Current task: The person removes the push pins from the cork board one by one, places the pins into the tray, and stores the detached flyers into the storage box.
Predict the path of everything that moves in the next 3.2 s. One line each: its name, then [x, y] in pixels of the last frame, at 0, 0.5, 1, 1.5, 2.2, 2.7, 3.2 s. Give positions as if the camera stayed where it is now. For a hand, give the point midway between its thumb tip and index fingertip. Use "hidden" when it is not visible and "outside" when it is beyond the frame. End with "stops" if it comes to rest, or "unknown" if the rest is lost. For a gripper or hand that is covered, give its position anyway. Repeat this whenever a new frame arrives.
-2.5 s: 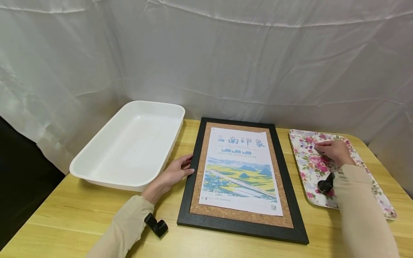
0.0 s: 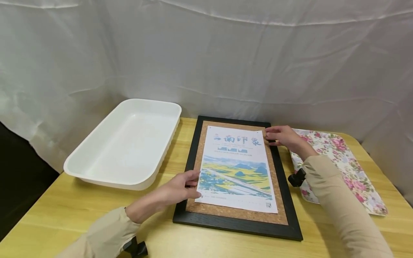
printed landscape flyer: [236, 166] [237, 166] [237, 165] [237, 166] [238, 161] [236, 152] hidden
left hand: [202, 181] [205, 182] [206, 181] [206, 181] [204, 183] [197, 174] unknown
right hand: [267, 132] [266, 131] [264, 131] [261, 135] [262, 130] [266, 122] unknown

